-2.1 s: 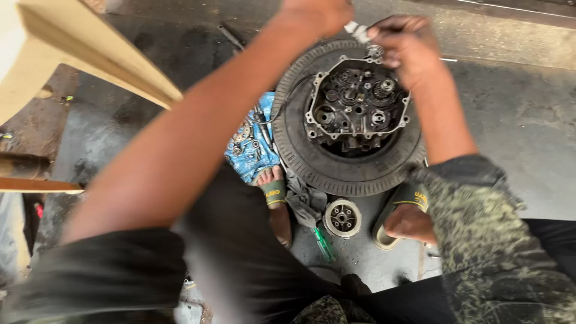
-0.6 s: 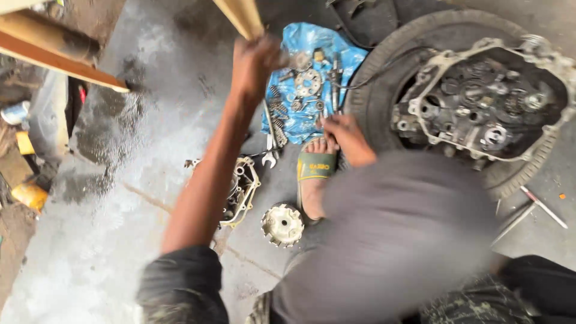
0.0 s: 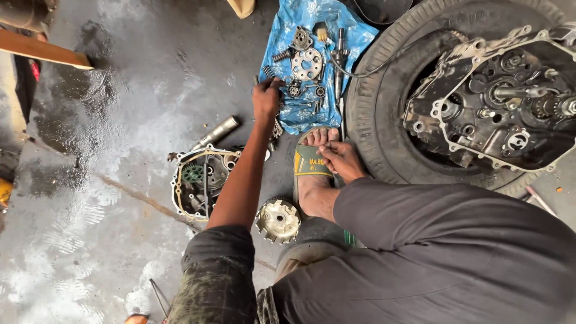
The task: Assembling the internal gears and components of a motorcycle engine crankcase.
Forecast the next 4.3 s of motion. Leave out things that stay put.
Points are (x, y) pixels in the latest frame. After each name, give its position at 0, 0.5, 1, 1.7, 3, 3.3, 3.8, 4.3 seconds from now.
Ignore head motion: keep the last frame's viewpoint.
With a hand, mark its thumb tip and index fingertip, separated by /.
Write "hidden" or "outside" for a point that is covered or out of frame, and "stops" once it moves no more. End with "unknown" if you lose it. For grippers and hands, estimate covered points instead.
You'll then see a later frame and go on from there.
left hand: (278, 82)/(281, 86) (284, 95)/(291, 94) (296, 41)/(289, 36) (316, 41)/(314, 37) outside outside (562, 39)/(558, 31) (553, 51)/(548, 36)
right hand: (323, 148)/(319, 154) (329, 145)/(325, 152) (326, 144)/(322, 150) (341, 118)/(338, 118) outside outside outside outside/(561, 66)

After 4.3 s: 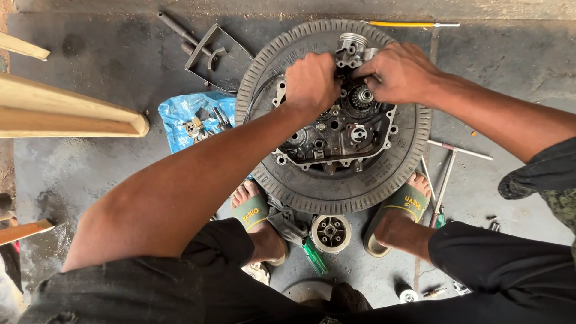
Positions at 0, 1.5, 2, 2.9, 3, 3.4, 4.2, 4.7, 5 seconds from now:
small metal stopper lever arm: hidden (337, 80) (334, 71) hidden hidden hidden (337, 68) (335, 65) (340, 75)
short steel bolt: hidden hidden hidden hidden hidden hidden (354, 81) (356, 74) (359, 71)
left hand: (335, 82)/(326, 75) (330, 84)/(331, 77) (338, 83)/(329, 75) (359, 25)/(343, 56) (346, 34)/(339, 45) (336, 62)/(344, 49) (344, 79)/(345, 68) (335, 76)/(338, 67) (345, 85)/(342, 75)
right hand: (377, 81)/(359, 78) (392, 93)/(365, 80) (383, 90)/(353, 79) (346, 74)/(349, 67) (346, 63)/(355, 61) (343, 70)/(345, 64) (360, 66)/(338, 69) (363, 77)/(365, 78) (360, 84)/(356, 83)

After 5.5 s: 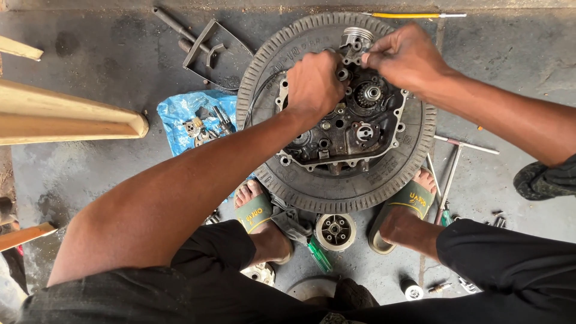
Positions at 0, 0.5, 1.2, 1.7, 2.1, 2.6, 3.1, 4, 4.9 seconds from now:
small metal stopper lever arm: (342, 74) (341, 70) (325, 72) (329, 70) (327, 73) (333, 72) (333, 73) (334, 75) (337, 76)
left hand: (341, 83)/(335, 70) (332, 74)/(328, 71) (327, 79)/(333, 74) (324, 81)/(327, 71) (317, 81)/(330, 69) (336, 68)/(337, 67) (308, 74)/(323, 71) (300, 79)/(323, 69) (314, 70)/(319, 70)
right hand: (367, 64)/(367, 63) (374, 81)/(357, 75) (376, 81)/(352, 73) (375, 82)/(349, 76) (376, 68)/(359, 69) (373, 79)/(352, 74) (376, 77)/(354, 73) (374, 80)/(355, 74) (375, 77)/(362, 73)

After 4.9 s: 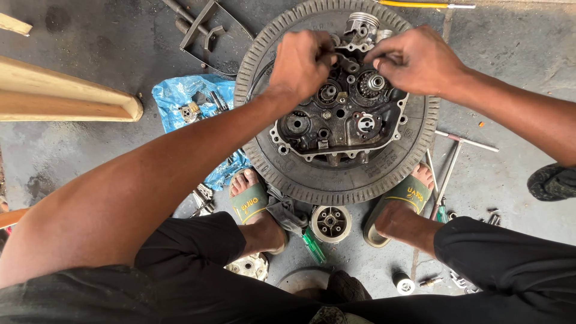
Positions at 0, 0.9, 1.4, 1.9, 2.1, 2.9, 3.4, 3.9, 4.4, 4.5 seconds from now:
left hand: (323, 56)/(329, 56) (332, 68)/(341, 61) (312, 60)/(334, 54) (304, 60)/(330, 54) (313, 56)/(333, 56) (327, 56)/(333, 58) (334, 59)/(339, 54) (330, 69)/(338, 64) (331, 72)/(341, 65) (327, 73)/(344, 67)
right hand: (386, 67)/(372, 62) (379, 68)/(370, 63) (384, 72)/(365, 63) (385, 72)/(363, 67) (388, 73)/(367, 69) (393, 65)/(374, 60) (389, 70)/(368, 63) (397, 73)/(369, 66) stops

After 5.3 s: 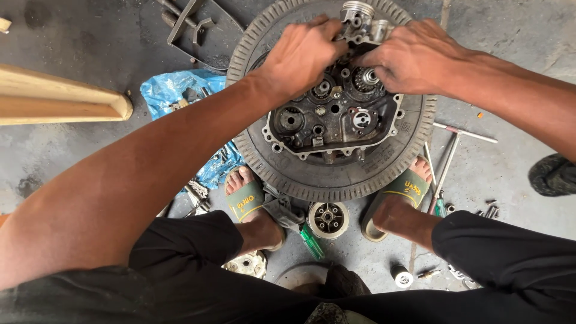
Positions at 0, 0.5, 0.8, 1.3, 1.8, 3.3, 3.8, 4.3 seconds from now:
small metal stopper lever arm: (350, 52) (348, 51) (347, 53) (343, 53) (346, 50) (338, 53) (342, 55) (343, 58)
left hand: (318, 51)/(335, 50) (314, 52)/(330, 48) (324, 59)/(327, 54) (314, 43)/(333, 40) (337, 46)/(344, 39) (310, 49)/(320, 47) (307, 50)/(324, 47) (304, 64)/(324, 54)
right hand: (392, 65)/(362, 64) (391, 64)/(367, 62) (390, 64)/(367, 62) (390, 63)/(362, 59) (391, 61)/(363, 60) (382, 64)/(360, 55) (383, 65)/(360, 58) (380, 71)/(359, 65)

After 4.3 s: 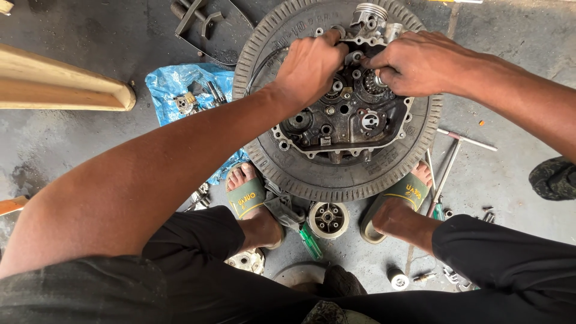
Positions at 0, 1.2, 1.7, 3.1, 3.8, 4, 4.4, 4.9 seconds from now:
short steel bolt: hidden hidden hidden (395, 48) (377, 53) (370, 53) (370, 51) (368, 47)
left hand: (315, 62)/(335, 53) (336, 99)/(315, 60) (340, 96)/(311, 64) (344, 92)/(320, 58) (341, 99)/(322, 61) (345, 103)/(322, 65) (357, 82)/(356, 53) (370, 46)/(373, 38)
right hand: (391, 72)/(369, 66) (385, 73)/(366, 63) (405, 60)/(388, 57) (395, 54)/(379, 51) (375, 42)/(367, 54) (385, 55)/(364, 50) (377, 57)/(364, 46) (380, 33)/(369, 17)

